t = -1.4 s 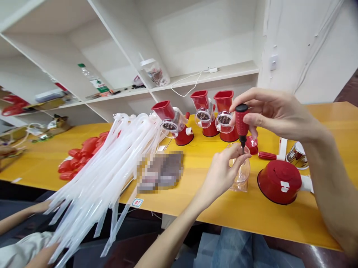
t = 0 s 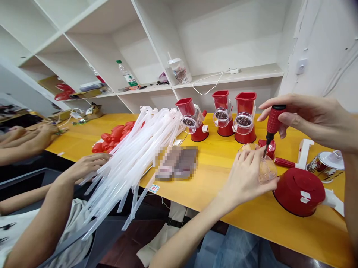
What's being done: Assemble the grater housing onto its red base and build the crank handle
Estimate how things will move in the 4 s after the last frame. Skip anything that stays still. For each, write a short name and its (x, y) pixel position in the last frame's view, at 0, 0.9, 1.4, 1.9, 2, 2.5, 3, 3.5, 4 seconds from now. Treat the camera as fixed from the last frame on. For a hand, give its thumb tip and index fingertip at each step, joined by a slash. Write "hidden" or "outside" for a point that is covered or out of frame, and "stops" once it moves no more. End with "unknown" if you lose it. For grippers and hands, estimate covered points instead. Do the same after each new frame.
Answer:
red and black screwdriver: (272, 129) (270, 126) (277, 124) (279, 124) (282, 126) (277, 121) (280, 122) (280, 125) (275, 123)
clear plastic grater housing: (264, 171) (258, 165) (259, 164) stops
left hand: (278, 179)/(268, 149) (268, 176)/(266, 150) stops
right hand: (274, 122)/(259, 111) (269, 119)/(260, 110) (261, 114)/(273, 112) (274, 118)/(265, 117) (284, 118)/(267, 116) (265, 109)/(268, 112) (277, 109)/(269, 107) (280, 117)/(268, 112) (259, 108)/(277, 111)

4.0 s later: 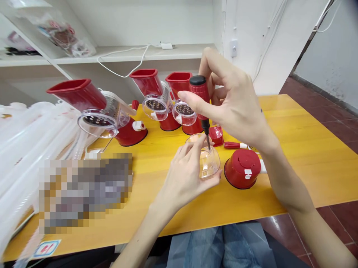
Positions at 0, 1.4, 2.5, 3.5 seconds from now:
right hand: (171, 90)/(203, 94) (184, 96)/(197, 93) (179, 99)/(199, 106) (178, 109)/(214, 94)

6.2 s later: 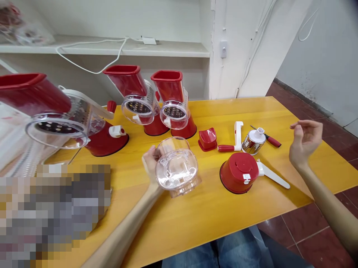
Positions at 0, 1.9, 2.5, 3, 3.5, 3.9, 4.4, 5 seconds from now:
clear plastic grater housing: hidden hidden (189, 163) (184, 160) (182, 157) (182, 127) (225, 123) (240, 130)
red round grater base: (239, 173) (229, 180) (227, 180) (227, 180) (227, 180) (227, 180) (227, 180) (219, 175)
right hand: (298, 125)/(298, 123) (227, 193)/(220, 161) (198, 206)/(202, 152) (191, 185)/(190, 148) (189, 178)/(191, 138) (212, 167)/(212, 118) (226, 167)/(226, 132) (233, 170)/(231, 139)

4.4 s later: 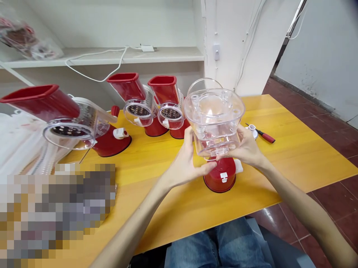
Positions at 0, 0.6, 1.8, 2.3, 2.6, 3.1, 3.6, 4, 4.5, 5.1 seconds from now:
clear plastic grater housing: (214, 121) (229, 128) (218, 142) (219, 144) (219, 142) (221, 139) (220, 139) (220, 139) (220, 139) (220, 142)
red round grater base: (220, 174) (213, 170) stops
left hand: (220, 166)/(213, 137) (214, 177)/(208, 147) (220, 178)/(214, 154) (219, 173)/(210, 152) (219, 171)/(211, 147) (223, 170)/(211, 147) (222, 171)/(211, 149) (222, 172)/(211, 147) (222, 179)/(214, 153) (222, 178)/(214, 148)
right hand: (215, 161)/(216, 129) (223, 164)/(222, 136) (218, 175)/(215, 145) (225, 164)/(217, 142) unknown

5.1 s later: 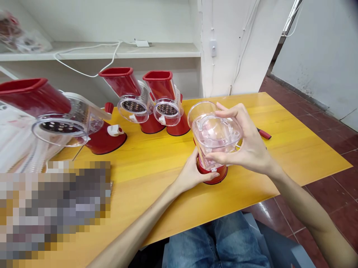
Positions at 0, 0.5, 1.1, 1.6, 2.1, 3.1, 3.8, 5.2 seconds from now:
clear plastic grater housing: (215, 136) (212, 135) (216, 136) (223, 136) (225, 134) hidden (223, 154) (214, 162)
red round grater base: (212, 165) (212, 165) (211, 166) (214, 167) (214, 167) (165, 157) (160, 159) (160, 159)
left hand: (219, 173)/(211, 144) (217, 167)/(210, 147) (218, 172)/(214, 146) (223, 172)/(211, 149) (223, 177)/(212, 149) (170, 162)/(157, 142) (215, 173)/(200, 145) (211, 182)/(206, 149)
right hand: (202, 162)/(211, 117) (194, 161)/(210, 115) (211, 170)/(216, 129) (217, 169)/(213, 147) (221, 164)/(216, 144) unknown

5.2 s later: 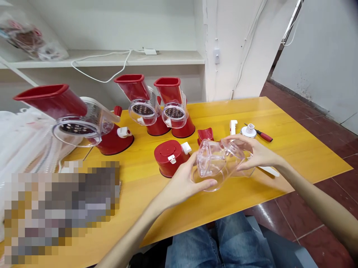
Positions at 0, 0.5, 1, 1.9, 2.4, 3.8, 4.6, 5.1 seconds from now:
clear plastic grater housing: (219, 162) (201, 153) (209, 152) (221, 139) (210, 134) (207, 132) (219, 116) (224, 126)
red round grater base: (171, 159) (171, 159) (171, 159) (171, 159) (171, 159) (171, 159) (202, 172) (214, 178)
left hand: (217, 180)/(211, 150) (210, 171)/(187, 153) (217, 173)/(191, 152) (194, 147)/(196, 155) (163, 134)/(169, 125) (207, 152)/(200, 140) (206, 181)/(198, 146) (222, 188)/(204, 160)
right hand: (235, 172)/(224, 140) (220, 156)/(233, 133) (207, 182)/(226, 124) (244, 130)/(218, 135) (231, 139)/(225, 116) (242, 95)/(232, 84) (206, 142)/(210, 125) (217, 156)/(212, 137)

